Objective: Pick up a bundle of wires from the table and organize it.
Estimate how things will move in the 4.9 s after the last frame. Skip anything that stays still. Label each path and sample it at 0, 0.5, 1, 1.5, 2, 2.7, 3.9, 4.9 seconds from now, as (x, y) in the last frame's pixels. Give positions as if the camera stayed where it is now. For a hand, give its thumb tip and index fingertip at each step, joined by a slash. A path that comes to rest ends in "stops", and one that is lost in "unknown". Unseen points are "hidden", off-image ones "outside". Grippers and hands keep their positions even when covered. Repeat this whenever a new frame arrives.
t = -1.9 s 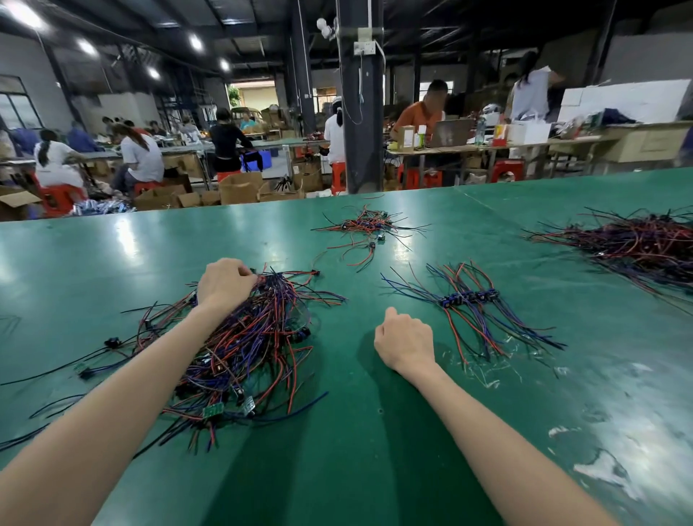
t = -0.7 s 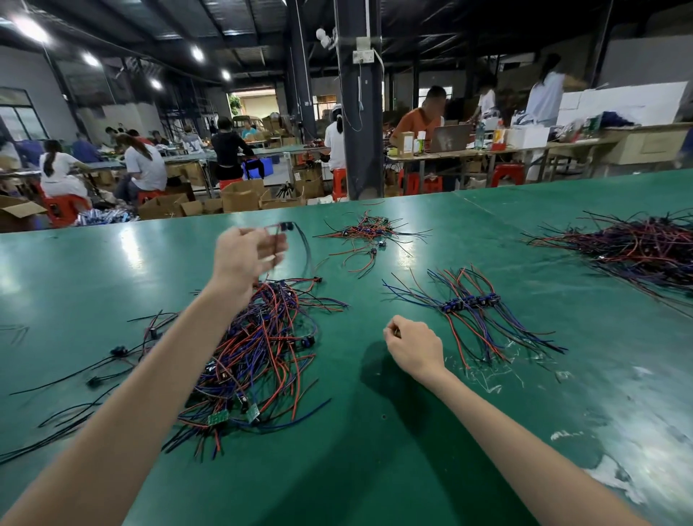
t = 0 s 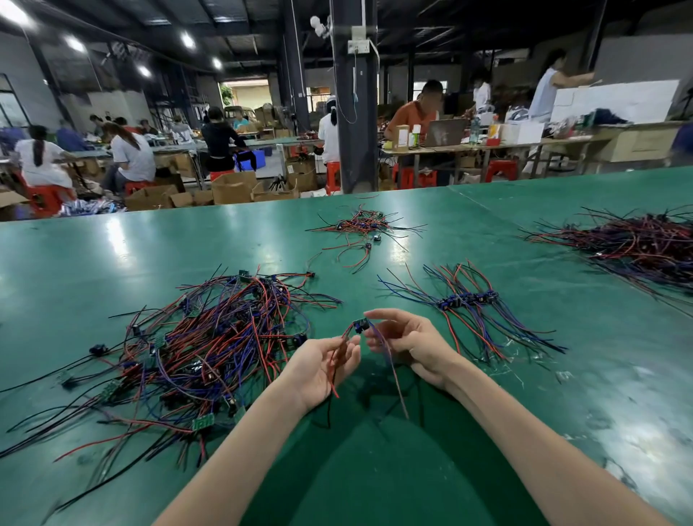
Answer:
small circuit module with red, black and blue wires: (361, 325) (381, 334) (372, 363) (357, 364) (357, 366) (359, 373) (357, 380) (362, 371)
left hand: (348, 340)/(361, 342) (369, 368)/(376, 366) (362, 336)/(365, 335) (347, 332)/(348, 331) (347, 331)/(344, 327) (349, 330)/(348, 329) (295, 304)/(298, 318) (356, 337)/(356, 345)
right hand: (380, 348)/(366, 321) (380, 319)/(382, 320) (358, 348)/(361, 355) (357, 336)/(346, 353) (349, 358)/(346, 359) (344, 359)/(349, 368) (338, 368)/(348, 377) (347, 354)/(354, 363)

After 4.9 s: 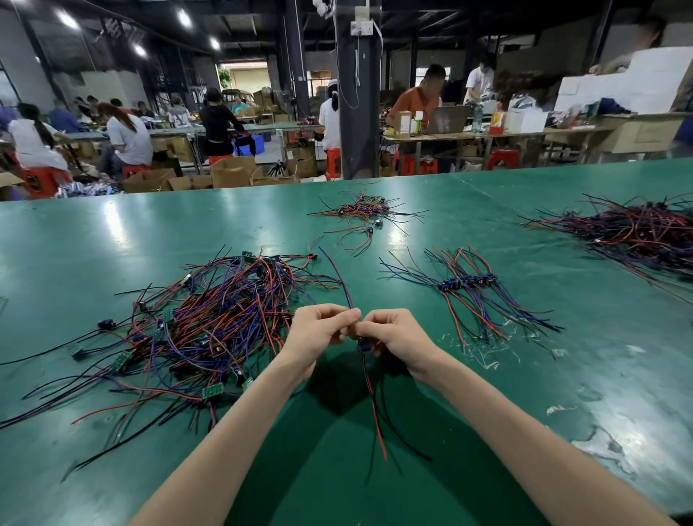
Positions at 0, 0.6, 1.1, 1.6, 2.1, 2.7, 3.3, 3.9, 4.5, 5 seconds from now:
small circuit module with red, black and blue wires: (365, 345) (361, 357) (383, 315) (367, 308) (370, 305) (378, 298) (381, 298) (414, 285) (409, 289) (385, 297)
left hand: (359, 313)/(359, 321) (299, 282)/(299, 288) (376, 324)/(379, 334) (369, 317)/(370, 321) (370, 319)/(375, 325) (378, 324)/(377, 331) (380, 326)/(379, 332) (413, 345)/(408, 351) (412, 350)/(416, 366) (382, 325)/(395, 337)
right hand: (351, 329)/(358, 337) (343, 344)/(352, 351) (372, 298)/(374, 309) (358, 311)/(359, 320) (360, 313)/(358, 317) (365, 307)/(365, 314) (364, 310)/(363, 313) (395, 290)/(395, 297) (392, 297)/(389, 304) (369, 306)/(367, 316)

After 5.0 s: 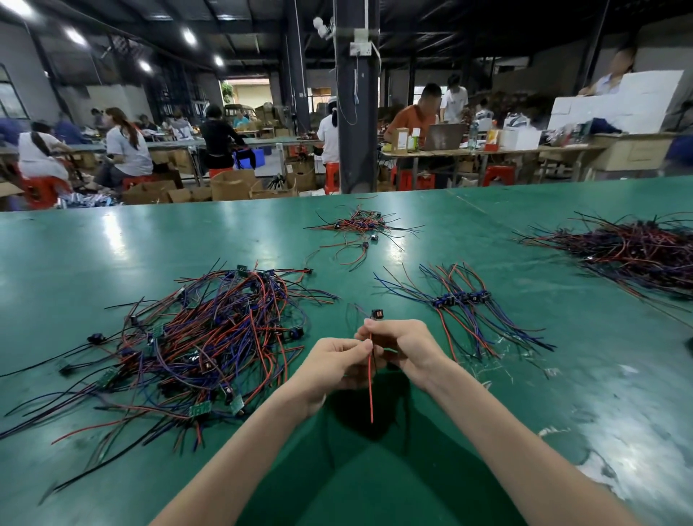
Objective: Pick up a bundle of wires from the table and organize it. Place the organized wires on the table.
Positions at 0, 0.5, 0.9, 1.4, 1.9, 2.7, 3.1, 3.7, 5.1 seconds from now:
small circuit module with red, black and blue wires: (377, 316) (390, 310) (411, 300) (451, 242) (459, 261) (472, 293) stops
small circuit module with red, black and blue wires: hidden hidden hidden hidden hidden hidden (281, 201) (414, 329) (374, 345)
left hand: (374, 343)/(387, 355) (400, 363)/(406, 372) (424, 399)/(433, 406) (427, 398)/(437, 404) (401, 365)/(408, 372) (247, 293)/(253, 288) (270, 254)/(277, 234) (373, 366)/(389, 368) (355, 318)/(361, 322)
right hand: (362, 323)/(359, 333) (378, 318)/(375, 326) (399, 310)/(397, 320) (445, 259)/(443, 259) (460, 304)/(469, 294) (404, 322)/(404, 324) (385, 316)/(384, 322) (398, 314)/(389, 302) (363, 347)/(366, 336)

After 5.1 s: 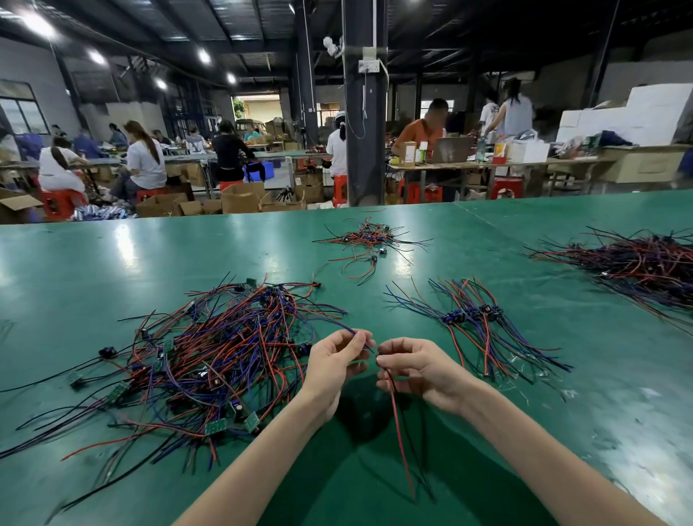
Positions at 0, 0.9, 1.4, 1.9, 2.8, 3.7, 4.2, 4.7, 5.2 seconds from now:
small circuit module with red, black and blue wires: (384, 363) (387, 377) (389, 377) (379, 388) (370, 384) (367, 258) stops
left hand: (364, 335)/(371, 339) (375, 342)/(381, 343) (361, 332)/(361, 336) (322, 317)/(322, 327) (314, 313)/(317, 317) (322, 336)/(323, 328) (342, 340)/(345, 334) (267, 328)/(264, 326) (302, 304)/(306, 298)
right hand: (373, 365)/(376, 354) (371, 363)/(370, 370) (371, 362)/(375, 373) (365, 376)/(375, 390) (360, 390)/(356, 386) (381, 232)/(385, 252) (366, 345)/(359, 340) (380, 359)/(368, 357) (374, 352)/(366, 353)

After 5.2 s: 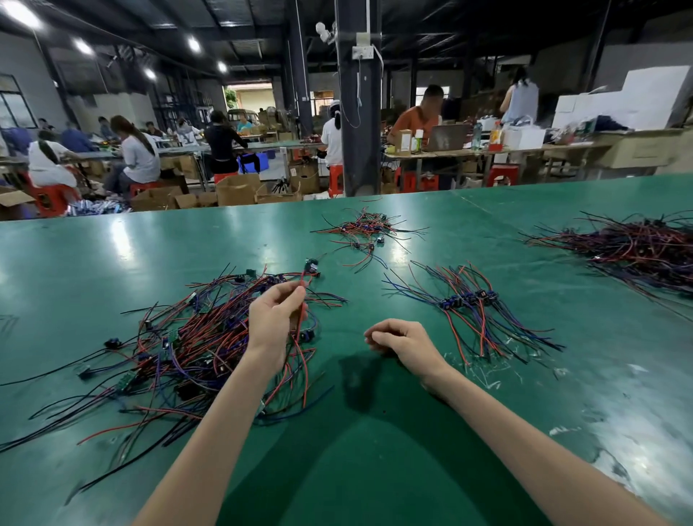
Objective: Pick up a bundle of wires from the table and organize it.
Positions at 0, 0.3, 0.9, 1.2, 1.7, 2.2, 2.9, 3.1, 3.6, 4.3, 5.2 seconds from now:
small circuit module with red, black and blue wires: (311, 268) (380, 315) (369, 339) (361, 347) (368, 347) (374, 359) (382, 363) (382, 363) (379, 366) (376, 364) (371, 371)
left hand: (303, 292)/(306, 286) (368, 340)/(376, 339) (356, 318)/(373, 330) (357, 322)/(362, 321) (358, 324)/(358, 316) (365, 324)/(364, 320) (368, 334)/(364, 330) (353, 324)/(350, 320) (316, 308)/(315, 305) (315, 291)/(321, 304) (308, 306)/(310, 311)
right hand: (374, 337)/(366, 338) (382, 308)/(365, 321) (366, 337)/(358, 338) (357, 349)/(354, 351) (359, 332)/(351, 339) (361, 350)/(359, 356) (367, 354)/(373, 360) (365, 353)/(374, 359) (361, 360)/(372, 366) (358, 356)/(369, 360) (354, 363)/(362, 368)

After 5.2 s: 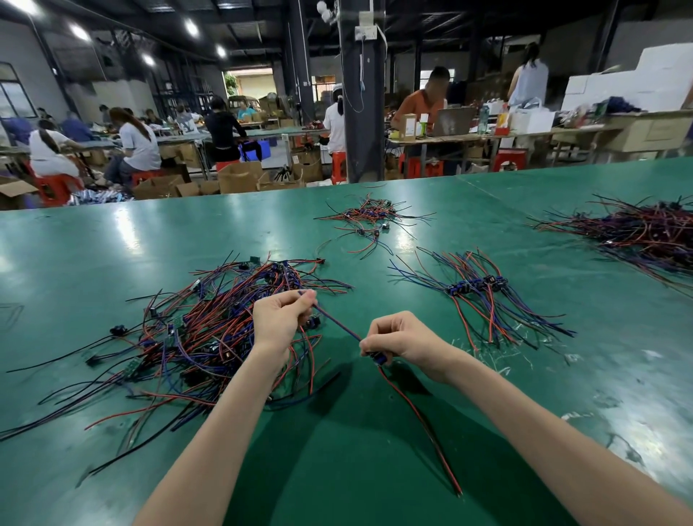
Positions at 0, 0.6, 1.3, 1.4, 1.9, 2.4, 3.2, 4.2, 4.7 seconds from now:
small circuit module with red, black and blue wires: (378, 357) (380, 358) (381, 357) (380, 356) (393, 319) (366, 303) (358, 299) (315, 286) (320, 290)
left hand: (313, 292)/(315, 297) (312, 286)/(313, 288) (309, 287)/(313, 287) (310, 289)/(314, 289) (392, 339)/(390, 350) (376, 316)/(379, 320) (368, 308)/(373, 319) (323, 292)/(330, 300) (327, 298)/(335, 304)
right hand: (360, 348)/(369, 353) (362, 350)/(371, 355) (363, 350)/(371, 355) (362, 348)/(371, 353) (382, 303)/(382, 312) (369, 298)/(375, 319) (357, 330)/(371, 339) (344, 351)/(356, 358) (356, 367)/(357, 369)

